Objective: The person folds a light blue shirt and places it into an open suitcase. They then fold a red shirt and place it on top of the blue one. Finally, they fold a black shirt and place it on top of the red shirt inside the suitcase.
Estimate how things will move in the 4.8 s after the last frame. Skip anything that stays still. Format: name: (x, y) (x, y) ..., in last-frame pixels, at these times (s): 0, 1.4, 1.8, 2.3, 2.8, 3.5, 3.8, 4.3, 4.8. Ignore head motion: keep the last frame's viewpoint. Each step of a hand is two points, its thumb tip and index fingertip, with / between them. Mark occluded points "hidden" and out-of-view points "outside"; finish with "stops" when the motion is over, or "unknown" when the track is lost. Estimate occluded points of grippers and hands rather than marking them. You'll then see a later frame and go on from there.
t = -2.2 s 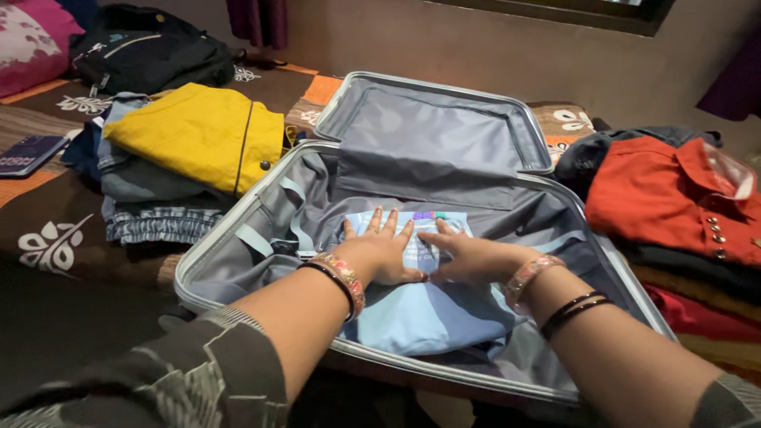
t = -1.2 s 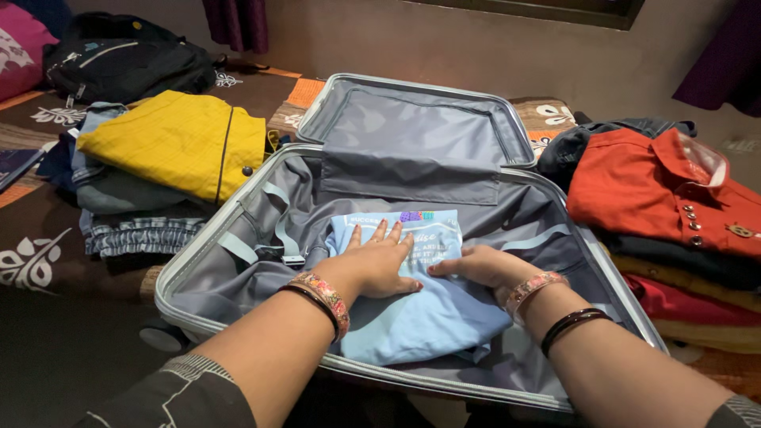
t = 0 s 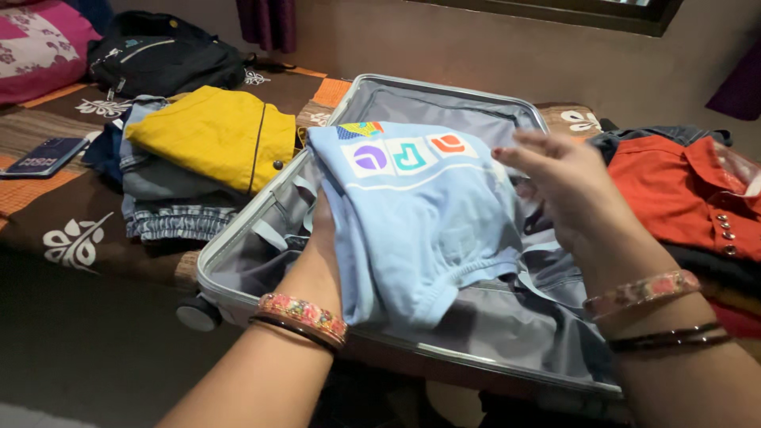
light blue printed T-shirt: (416, 214) (333, 272) (339, 270) (336, 278) (349, 278) (351, 275) (369, 271) (305, 256) (305, 256)
left hand: (355, 146)/(426, 143) (266, 259)/(270, 247) (301, 279)/(303, 293) (299, 316)/(283, 315) (330, 287)/(311, 294) (344, 302)/(316, 301) (365, 289)/(345, 290) (539, 198)/(531, 190) (485, 135)/(510, 151)
right hand: (503, 146)/(501, 149) (414, 337)/(398, 313) (324, 336)/(312, 338) (405, 326)/(396, 322) (381, 342)/(355, 346) (396, 314)/(382, 319) (405, 297)/(393, 292) (607, 190)/(596, 186) (581, 156)/(561, 173)

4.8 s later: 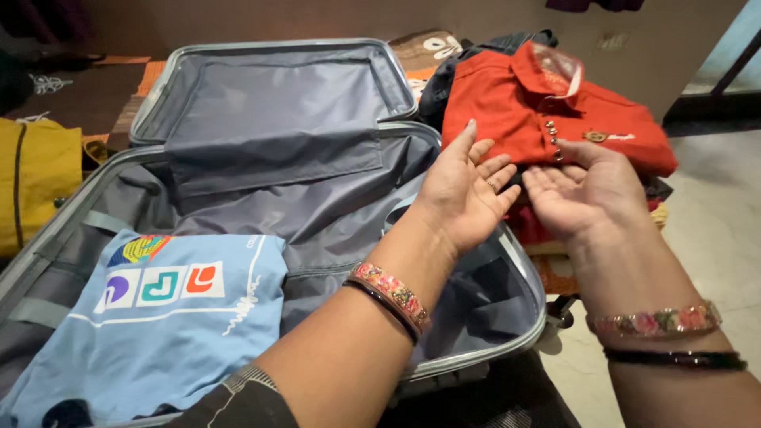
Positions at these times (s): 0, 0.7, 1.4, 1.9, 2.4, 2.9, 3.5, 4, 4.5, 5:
red button-up shirt: (553, 117) (516, 119) (366, 182) (496, 243) (479, 230) (496, 248) (479, 252) (434, 261) (432, 268) (437, 266)
left hand: (468, 126)/(496, 141) (465, 144)/(510, 126) (397, 147)/(410, 145) (417, 115)/(419, 115) (404, 176)/(395, 138) (443, 217)/(419, 194) (411, 184)/(412, 195) (340, 179)/(342, 220) (362, 266)/(364, 260) (343, 256)/(362, 230)
right hand: (567, 144)/(547, 162) (519, 106)/(510, 115) (502, 136)/(481, 136) (556, 193)/(515, 179) (588, 173)/(524, 188) (544, 222)/(539, 221) (511, 228)/(503, 234) (454, 345)/(445, 341) (414, 293)/(425, 228) (539, 191)/(545, 162)

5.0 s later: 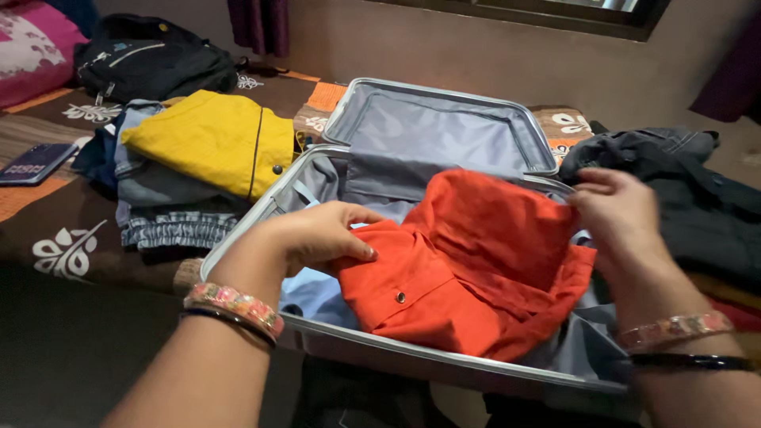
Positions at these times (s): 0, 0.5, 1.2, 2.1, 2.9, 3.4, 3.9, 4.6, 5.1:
red button-up shirt: (464, 267) (452, 283) (446, 213) (418, 268) (409, 257) (403, 272) (373, 241) (373, 277) (389, 278)
left hand: (379, 255)/(393, 231) (398, 231)/(396, 208) (387, 148)/(417, 177) (316, 247)/(314, 220) (351, 197)/(350, 161) (293, 186)/(280, 161) (244, 192)/(239, 164) (390, 275)/(382, 230) (391, 308)/(392, 252)
right hand: (563, 197)/(568, 169) (414, 237)/(414, 231) (441, 152)/(427, 137) (481, 238)/(501, 216) (461, 226)/(452, 183) (496, 223)/(517, 186) (296, 253)/(296, 208) (459, 272)/(440, 259) (448, 266)/(457, 272)

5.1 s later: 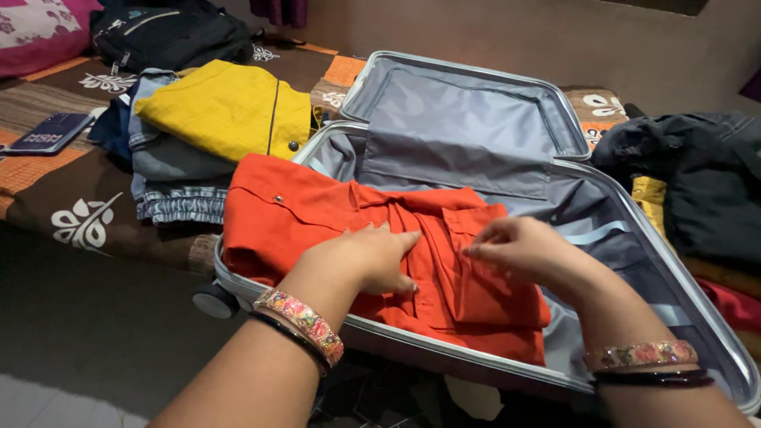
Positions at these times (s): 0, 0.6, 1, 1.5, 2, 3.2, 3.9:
red button-up shirt: (410, 262) (418, 254) (423, 248) (429, 253) (413, 262) (426, 261) (422, 251)
left hand: (413, 293)/(415, 234) (414, 249)/(408, 226) (445, 194)/(432, 188) (486, 147)/(488, 155) (462, 209)/(477, 194) (469, 233)/(440, 210) (428, 278)/(435, 267)
right hand: (473, 252)/(481, 258) (499, 231)/(500, 235) (622, 148)/(584, 139) (530, 181)/(511, 164) (509, 310)/(534, 289) (525, 144)/(490, 159) (494, 240)/(476, 218)

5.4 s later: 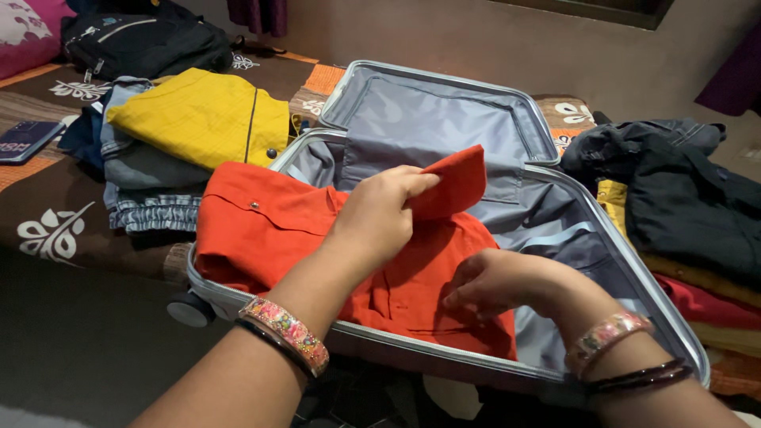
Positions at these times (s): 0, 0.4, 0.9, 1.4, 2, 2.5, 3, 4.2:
red button-up shirt: (404, 267) (403, 270) (396, 274) (394, 280) (385, 261) (383, 266) (377, 264) (373, 267)
left hand: (402, 203)/(435, 176) (410, 207)/(446, 180) (409, 214)/(446, 188) (412, 247)/(449, 238) (399, 274)/(437, 272) (400, 260)/(416, 259) (407, 266)/(369, 231) (389, 231)/(363, 217)
right hand: (451, 303)/(454, 303) (466, 221)/(446, 198) (454, 256)/(457, 253) (452, 257)/(441, 255) (489, 271)/(476, 264) (464, 280)/(471, 285) (450, 266)/(466, 273) (431, 300)/(415, 244)

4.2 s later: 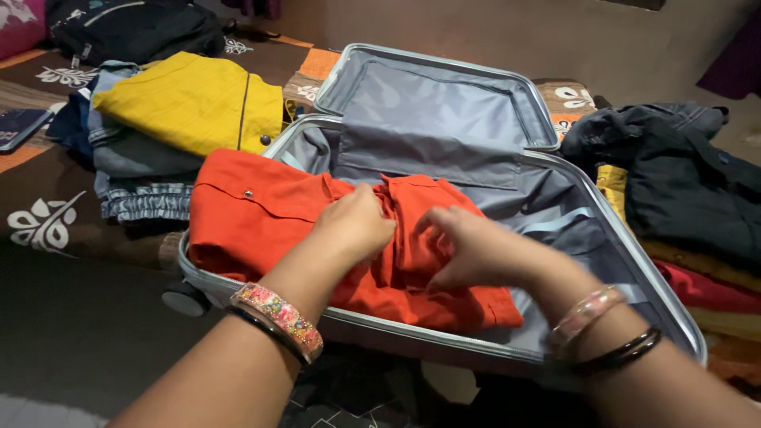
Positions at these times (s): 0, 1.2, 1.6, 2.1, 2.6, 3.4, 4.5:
red button-up shirt: (375, 256) (368, 251) (361, 241) (361, 246) (359, 241) (354, 231) (370, 240)
left hand: (391, 220)/(366, 206) (413, 235)/(419, 221) (417, 249)/(423, 239) (393, 261)/(386, 251) (422, 253)/(424, 249) (258, 164)/(256, 155) (347, 132)/(350, 123)
right hand: (433, 289)/(418, 232) (445, 269)/(421, 223) (444, 299)/(415, 276) (467, 285)/(459, 283) (450, 274)/(456, 249) (326, 307)/(313, 294) (361, 190)/(345, 170)

